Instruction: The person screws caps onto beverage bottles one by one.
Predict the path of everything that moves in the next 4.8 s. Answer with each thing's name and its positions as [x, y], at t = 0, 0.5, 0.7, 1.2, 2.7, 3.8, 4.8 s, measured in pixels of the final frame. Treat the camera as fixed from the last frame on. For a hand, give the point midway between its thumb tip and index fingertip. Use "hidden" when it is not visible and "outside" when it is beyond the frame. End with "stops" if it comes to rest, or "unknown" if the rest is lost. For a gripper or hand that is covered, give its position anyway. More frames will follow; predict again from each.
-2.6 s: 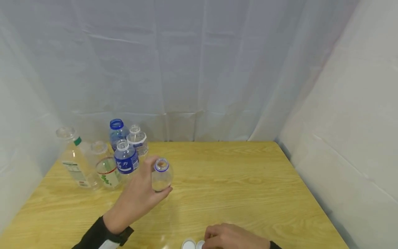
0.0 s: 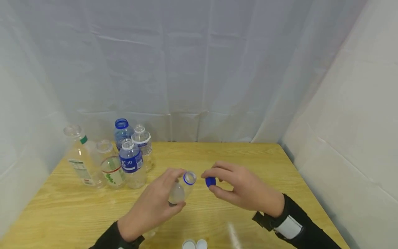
clear bottle with dark blue label and blue neck ring: [179, 192] [183, 193] [184, 193] [184, 195] [187, 201] stops
blue bottle cap: [211, 182] [203, 171] [200, 173] [198, 181] [203, 188] [204, 186] [207, 189]
left hand: [181, 186] [185, 188] [185, 188] [186, 188] [190, 195] stops
right hand: [201, 181] [197, 173] [194, 176] [190, 179] [196, 189] [196, 186] [193, 187]

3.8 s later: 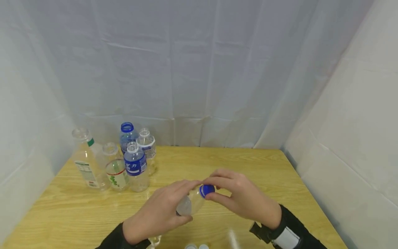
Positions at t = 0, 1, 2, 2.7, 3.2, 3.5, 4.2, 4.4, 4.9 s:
blue bottle cap: [208, 190] [211, 192] [211, 194] [211, 195] [210, 194] [211, 195] [212, 194] [212, 194] [212, 198]
right hand: [199, 189] [196, 190] [206, 197] [204, 197] [200, 194] [202, 195] [204, 194] [204, 194] [204, 198]

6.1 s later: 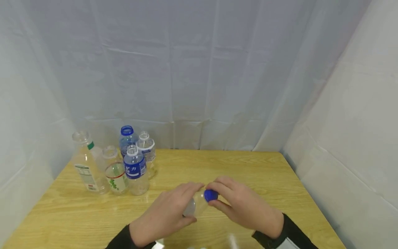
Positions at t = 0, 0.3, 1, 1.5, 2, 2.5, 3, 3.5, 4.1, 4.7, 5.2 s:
clear bottle with dark blue label and blue neck ring: [194, 206] [197, 201] [238, 171] [263, 158] [270, 156] stops
blue bottle cap: [211, 195] [213, 190] [253, 145] [274, 135] [282, 134] stops
left hand: [196, 199] [199, 193] [192, 192] [189, 195] [187, 195] [186, 195] [186, 194] [185, 193] [185, 194] [184, 195] [159, 169]
right hand: [202, 195] [203, 190] [241, 145] [263, 135] [270, 133] [269, 133] [263, 133] [241, 147] [223, 180] [213, 197] [214, 200]

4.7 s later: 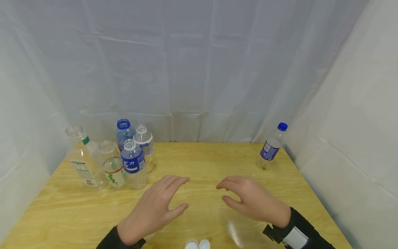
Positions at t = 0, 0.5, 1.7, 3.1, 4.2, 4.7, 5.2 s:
clear Pocari Sweat bottle with blue label: [133, 165] [133, 165] [140, 160] [152, 168] [152, 169] [156, 167] [156, 169]
left hand: [184, 189] [157, 164] [135, 148] [149, 155] [147, 161] [152, 161] [152, 162]
right hand: [213, 191] [214, 194] [215, 199] [215, 201] [214, 206] [208, 217] [202, 237]

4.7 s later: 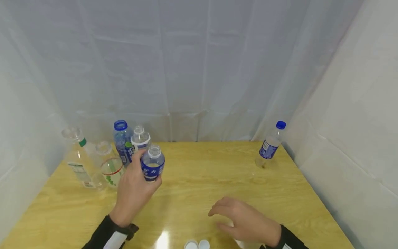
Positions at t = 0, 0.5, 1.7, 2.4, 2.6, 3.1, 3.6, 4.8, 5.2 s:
clear Pocari Sweat bottle with blue label: [152, 168] [151, 169] [153, 171] [157, 174] [157, 173] [160, 175] [170, 181] [181, 186] [181, 187]
small white bottle cap: [204, 245] [204, 245] [205, 244] [207, 231] [209, 224] [211, 214] [209, 203] [202, 173] [199, 176]
left hand: [150, 162] [149, 163] [150, 165] [154, 167] [155, 168] [158, 170] [167, 176] [176, 182] [176, 184]
right hand: [207, 217] [200, 237] [195, 244] [199, 230] [200, 223] [202, 214] [200, 202] [193, 172] [190, 176]

